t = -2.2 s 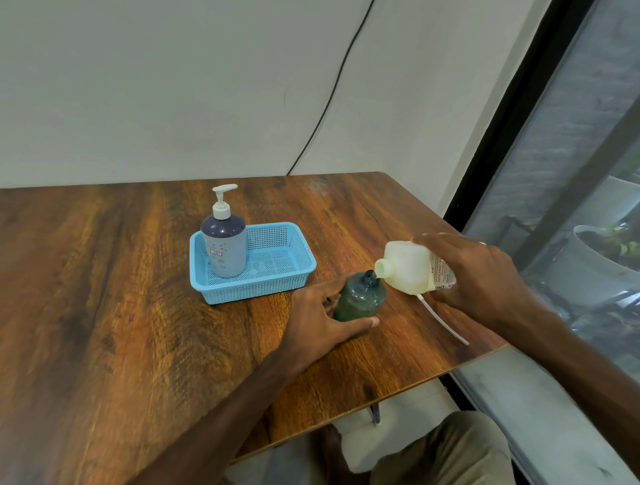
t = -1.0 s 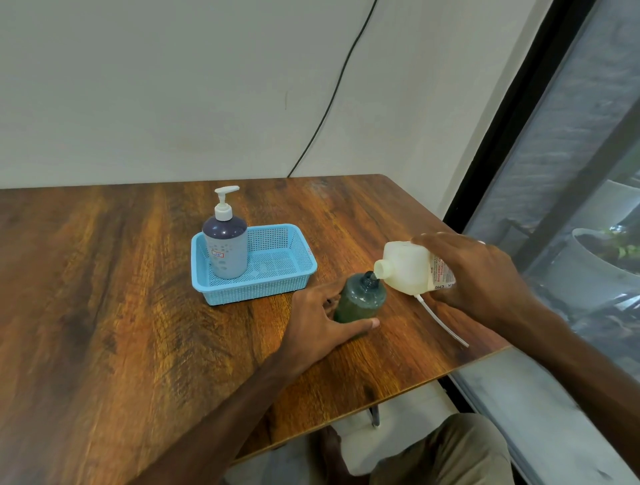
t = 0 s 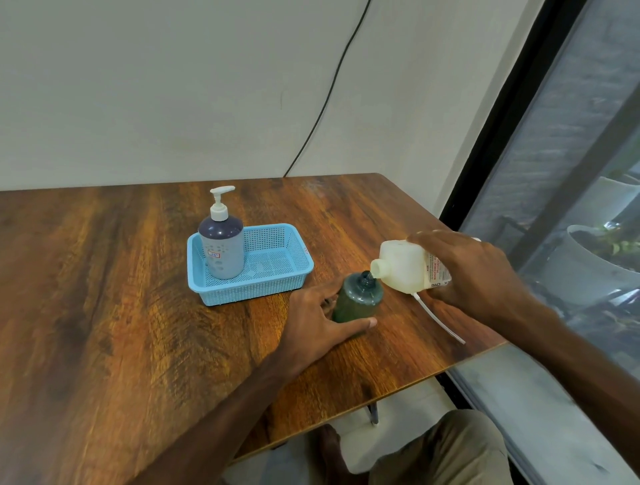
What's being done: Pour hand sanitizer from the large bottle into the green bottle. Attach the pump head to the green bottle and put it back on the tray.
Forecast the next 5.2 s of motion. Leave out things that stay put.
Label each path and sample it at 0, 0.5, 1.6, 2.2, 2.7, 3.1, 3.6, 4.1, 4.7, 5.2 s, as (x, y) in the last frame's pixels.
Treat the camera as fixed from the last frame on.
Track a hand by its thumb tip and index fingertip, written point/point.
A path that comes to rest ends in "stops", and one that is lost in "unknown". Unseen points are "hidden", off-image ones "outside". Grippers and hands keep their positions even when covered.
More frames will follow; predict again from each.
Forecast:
large translucent sanitizer bottle: (412, 266) (412, 266) (390, 268) stops
green pump head: hidden hidden hidden (312, 306) (312, 306) (311, 305) (306, 295) (388, 223) (379, 210) (368, 267)
left hand: (375, 321)/(355, 269) (374, 322)/(355, 271) (365, 317)/(342, 273) (372, 317)/(344, 271) (330, 319)/(314, 288) (322, 309)/(306, 302) (319, 299)/(309, 279) (403, 229)/(389, 207) (368, 316)/(344, 266) (368, 317)/(354, 277)
right hand: (422, 294)/(413, 241) (423, 293)/(414, 241) (372, 281)/(399, 252) (441, 270)/(440, 264) (390, 321)/(388, 313) (338, 336)/(333, 328) (337, 331)/(340, 312) (394, 247)/(398, 216) (374, 227)/(384, 199) (359, 282)/(364, 253)

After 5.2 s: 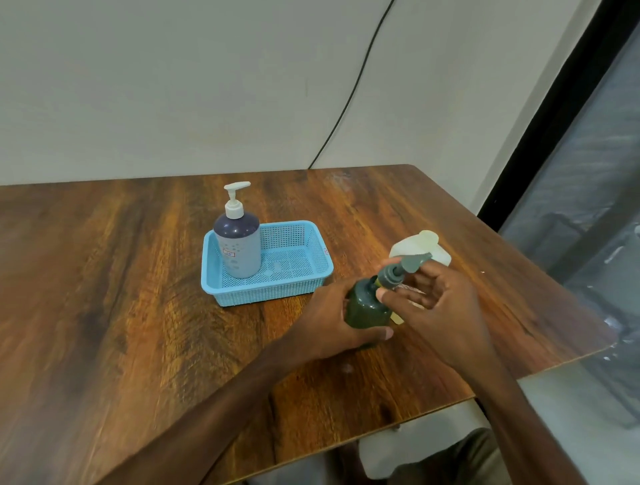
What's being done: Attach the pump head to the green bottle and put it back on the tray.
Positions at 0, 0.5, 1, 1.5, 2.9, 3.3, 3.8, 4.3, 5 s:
green bottle: (367, 305) (368, 306) (364, 310) (365, 309) (357, 324) (356, 326) (357, 329) stops
green pump head: (392, 275) (383, 274) (382, 273) (381, 273) (367, 274) stops
left hand: (391, 331)/(377, 284) (392, 326)/(377, 281) (388, 325)/(373, 285) (388, 324)/(376, 283) (376, 286)/(372, 250) (369, 289)/(362, 248) (385, 305)/(371, 244) (373, 285)/(366, 262) (370, 288)/(373, 275)
right hand: (381, 294)/(388, 259) (382, 276)/(384, 256) (374, 283)/(387, 270) (371, 288)/(384, 265) (352, 324)/(372, 275) (353, 322)/(371, 276) (358, 325)/(372, 278) (351, 321)/(371, 277) (353, 322)/(370, 274)

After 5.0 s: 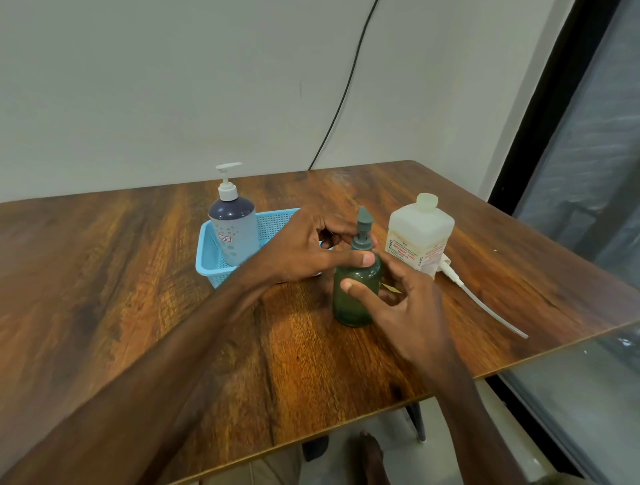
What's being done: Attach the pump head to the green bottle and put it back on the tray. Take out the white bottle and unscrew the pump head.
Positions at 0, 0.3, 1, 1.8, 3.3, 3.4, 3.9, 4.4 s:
green bottle: (356, 288) (354, 290) (292, 194) (283, 225) (296, 224) stops
green pump head: (362, 236) (362, 238) (302, 137) (287, 186) stops
white bottle with purple top: (235, 231) (235, 231) (235, 231) (235, 231) (245, 212) (262, 205) (358, 289) (349, 289)
white pump head with short tube: (227, 187) (227, 187) (227, 187) (227, 187) (238, 166) (253, 151) (356, 230) (350, 239)
left hand: (368, 253)/(371, 241) (367, 254)/(368, 233) (273, 267)/(280, 246) (273, 266)/(279, 247) (268, 212)/(227, 174) (287, 203)/(243, 156) (373, 268)/(353, 223) (350, 244)/(356, 230)
right hand: (350, 284)/(367, 241) (354, 285)/(369, 244) (279, 190)/(309, 156) (270, 219)/(304, 194) (329, 273)/(338, 251) (325, 269)/(341, 239) (332, 305)/(354, 243) (333, 299)/(351, 238)

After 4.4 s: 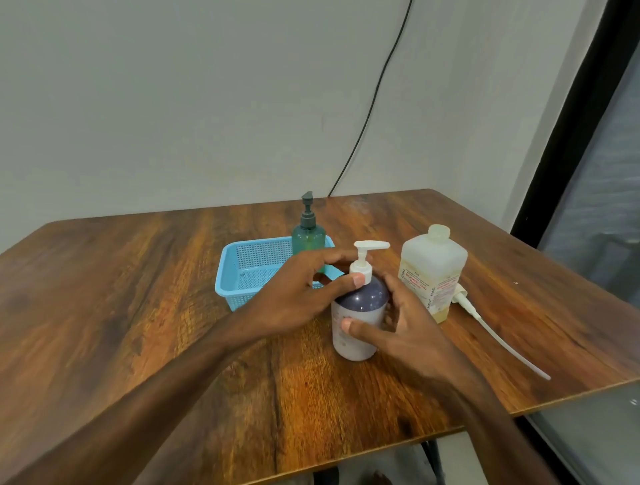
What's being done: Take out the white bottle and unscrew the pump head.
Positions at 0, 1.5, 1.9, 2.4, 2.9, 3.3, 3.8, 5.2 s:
white bottle with purple top: (358, 317) (358, 319) (359, 320) (359, 318) (359, 321) (359, 318) (358, 318) (342, 311)
white pump head with short tube: (361, 267) (361, 263) (361, 265) (362, 263) (361, 265) (362, 263) (360, 266) (391, 103)
left hand: (360, 273)/(367, 259) (388, 266)/(352, 280) (390, 256)/(382, 275) (374, 277)/(356, 266) (391, 264)/(390, 267) (353, 272)/(362, 262) (392, 302)/(362, 264) (372, 307)/(352, 261)
right hand: (342, 326)/(361, 266) (341, 326)/(359, 271) (343, 329)/(360, 268) (342, 326)/(358, 273) (343, 329)/(359, 272) (343, 327)/(358, 274) (345, 326)/(358, 272) (385, 100)/(396, 93)

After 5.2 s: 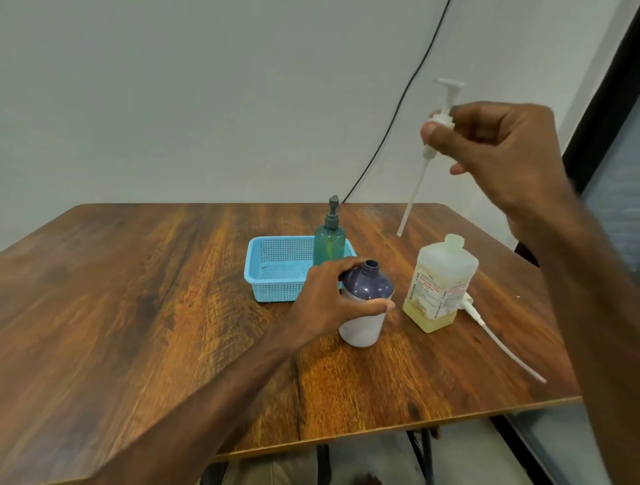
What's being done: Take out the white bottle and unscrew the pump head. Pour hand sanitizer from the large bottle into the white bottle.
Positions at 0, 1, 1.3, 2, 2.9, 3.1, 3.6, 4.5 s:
large translucent sanitizer bottle: (440, 284) (440, 284) (440, 284) (440, 284) (469, 302) (464, 303) (467, 296) (467, 293)
white bottle with purple top: (364, 304) (358, 305) (359, 306) (359, 307) (388, 321) (389, 316) (385, 312) (380, 306)
white pump head with short tube: (438, 127) (389, 313) (403, 362) stops
left hand: (392, 302)/(375, 260) (382, 303)/(367, 256) (383, 304)/(366, 258) (385, 308)/(370, 263) (415, 330)/(394, 278) (415, 329)/(401, 276) (411, 330)/(400, 276) (407, 330)/(392, 270)
right hand: (428, 123)/(435, 117) (382, 305)/(388, 306) (410, 317)/(407, 314) (442, 307)/(481, 284) (454, 321)/(484, 271) (450, 331)/(474, 273) (450, 326)/(477, 288) (469, 325)/(471, 281)

